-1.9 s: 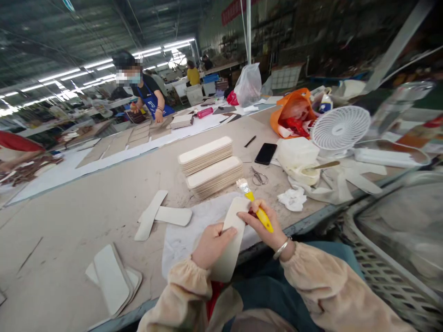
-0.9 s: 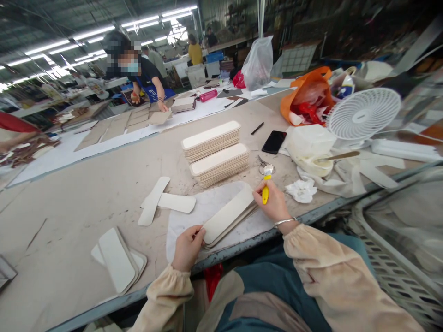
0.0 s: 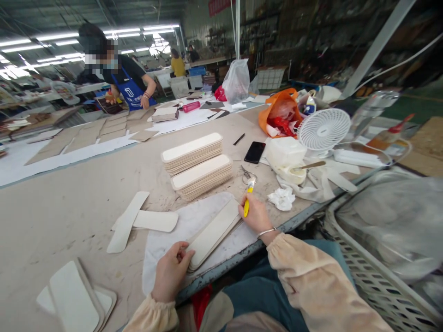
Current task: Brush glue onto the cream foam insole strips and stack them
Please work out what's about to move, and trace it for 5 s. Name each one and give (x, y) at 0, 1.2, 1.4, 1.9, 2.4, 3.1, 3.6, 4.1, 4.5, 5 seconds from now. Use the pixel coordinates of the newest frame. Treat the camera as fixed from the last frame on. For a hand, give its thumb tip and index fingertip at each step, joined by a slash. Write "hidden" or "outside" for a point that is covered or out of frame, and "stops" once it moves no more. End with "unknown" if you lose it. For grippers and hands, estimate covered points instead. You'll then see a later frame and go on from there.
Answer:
yellow-handled glue brush: (248, 201) (250, 200) (250, 197) (258, 194) (261, 193) (261, 194) (262, 193) (259, 193) (257, 195) (244, 162)
cream foam insole strip: (214, 233) (213, 234) (212, 233) (218, 231) (229, 242) (237, 239) (236, 243) (234, 245) (230, 246) (202, 201)
beige insole backing board: (218, 243) (218, 243) (218, 243) (221, 233) (232, 244) (240, 242) (238, 246) (236, 248) (231, 248) (203, 203)
left hand: (191, 250)/(188, 248) (191, 251)/(189, 246) (191, 246)/(187, 234) (217, 226)/(215, 230) (231, 233)/(229, 233) (239, 276)/(240, 252) (237, 279)/(237, 252) (233, 284)/(234, 255) (228, 286)/(232, 260) (182, 225)/(181, 211)
right hand: (242, 206)/(242, 203) (241, 207)/(244, 202) (238, 205)/(246, 199) (244, 199)/(254, 196) (246, 199)/(255, 196) (250, 198)/(257, 194) (248, 198)/(257, 193) (246, 200)/(255, 194) (242, 199)/(253, 194) (229, 168)/(240, 165)

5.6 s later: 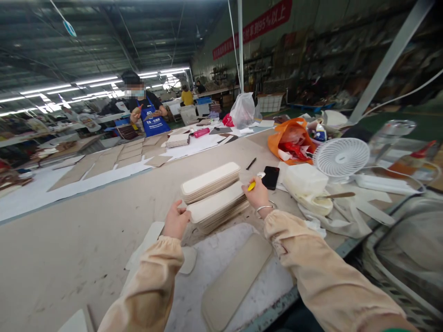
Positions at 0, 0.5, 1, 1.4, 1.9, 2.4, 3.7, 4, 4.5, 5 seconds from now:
yellow-handled glue brush: (253, 184) (272, 202) (260, 269) (239, 294) (249, 268) (278, 238) (262, 274) (245, 293) (280, 255) (265, 283)
left hand: (191, 213)/(183, 201) (192, 264)/(184, 247) (224, 329)/(208, 289) (223, 327)/(202, 287) (221, 323)/(201, 285) (220, 320)/(203, 284) (222, 325)/(207, 284) stops
right hand: (245, 186)/(249, 183) (261, 209)/(266, 206) (258, 274)/(253, 272) (235, 293)/(232, 298) (247, 266)/(244, 272) (274, 237)/(269, 241) (257, 277)/(253, 281) (243, 295)/(240, 302) (276, 258)/(272, 257) (260, 287)/(258, 286)

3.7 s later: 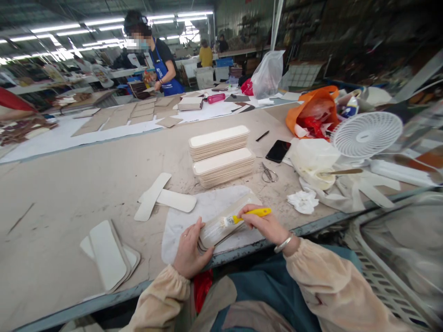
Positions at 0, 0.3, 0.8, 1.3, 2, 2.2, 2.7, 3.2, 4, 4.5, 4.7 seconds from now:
yellow-handled glue brush: (248, 216) (231, 227) (267, 207) (249, 224) (236, 226) (265, 202) (238, 236) (278, 197) (290, 191) (277, 190) (281, 194)
cream foam insole strip: (153, 196) (153, 196) (153, 196) (153, 196) (153, 196) (153, 196) (153, 196) (153, 196) (152, 189) (222, 216) (235, 225)
left hand: (209, 247)/(201, 219) (209, 247)/(202, 219) (208, 246)/(202, 219) (208, 246)/(201, 219) (209, 246)/(201, 219) (208, 246)/(201, 219) (208, 248)/(202, 221) (207, 245)/(199, 220) (144, 206)/(145, 210) (207, 230)/(205, 228) (219, 231)/(219, 231)
right hand: (243, 217)/(239, 220) (228, 228)/(226, 232) (263, 208)/(260, 209) (244, 225)/(243, 225) (234, 229)/(228, 229) (261, 202)/(255, 204) (235, 238)/(229, 239) (274, 196)/(270, 196) (284, 188)/(279, 186) (271, 193)/(272, 192) (269, 196)/(274, 194)

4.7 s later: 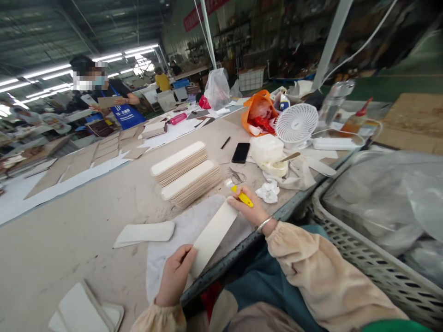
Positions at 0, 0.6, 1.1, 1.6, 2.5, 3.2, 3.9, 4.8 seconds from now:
yellow-handled glue brush: (241, 195) (231, 199) (230, 202) (234, 199) (234, 191) (243, 185) (248, 182) (244, 184)
cream foam insole strip: (212, 237) (206, 234) (207, 238) (208, 236) (207, 234) (217, 228) (221, 226) (221, 233)
beige insole backing board: (210, 238) (210, 238) (210, 238) (210, 238) (210, 238) (217, 230) (221, 229) (223, 235)
left hand: (195, 250)/(197, 249) (189, 251)/(184, 247) (189, 253)/(184, 249) (188, 254)/(187, 251) (203, 228)/(199, 214) (217, 219)/(220, 216) (202, 231)/(217, 235) (212, 261)/(219, 253)
right hand: (230, 200)/(236, 196) (223, 203)/(227, 201) (223, 206)/(225, 202) (227, 207)/(229, 200) (223, 203)/(231, 194) (230, 194)/(240, 188) (236, 188)/(245, 184) (232, 191)/(241, 186)

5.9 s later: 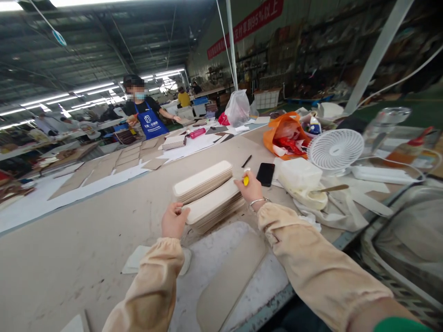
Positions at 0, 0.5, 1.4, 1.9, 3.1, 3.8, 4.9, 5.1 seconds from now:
yellow-handled glue brush: (246, 179) (270, 213) (249, 256) (248, 299) (243, 281) (275, 246) (247, 285) (272, 246)
left hand: (189, 209)/(183, 206) (202, 280)/(194, 260) (217, 328)/(203, 291) stops
right hand: (237, 181)/(241, 178) (261, 212)/(260, 212) (242, 253)/(244, 262) (246, 303)/(248, 303) (236, 281)/(238, 293) (265, 244)/(265, 247) (243, 283)/(243, 292) (266, 243)/(266, 249)

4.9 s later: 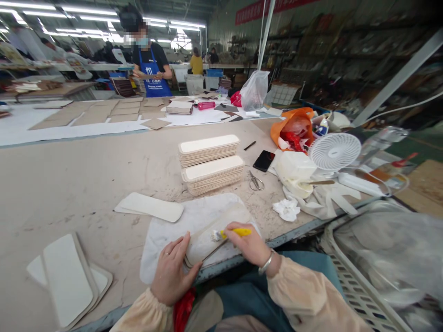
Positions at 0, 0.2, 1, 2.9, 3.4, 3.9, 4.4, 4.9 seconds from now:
yellow-handled glue brush: (232, 233) (259, 211) (226, 242) (244, 212) (264, 202) (291, 195) (266, 205) (261, 204)
cream foam insole strip: (151, 207) (151, 207) (151, 207) hidden hidden (163, 203) (216, 223) (215, 234)
right hand: (230, 231)/(227, 238) (255, 208)/(253, 213) (223, 242)/(224, 244) (244, 210)/(242, 212) (258, 198)/(258, 201) (287, 195)/(279, 190) (255, 208)/(260, 205) (249, 208)/(255, 204)

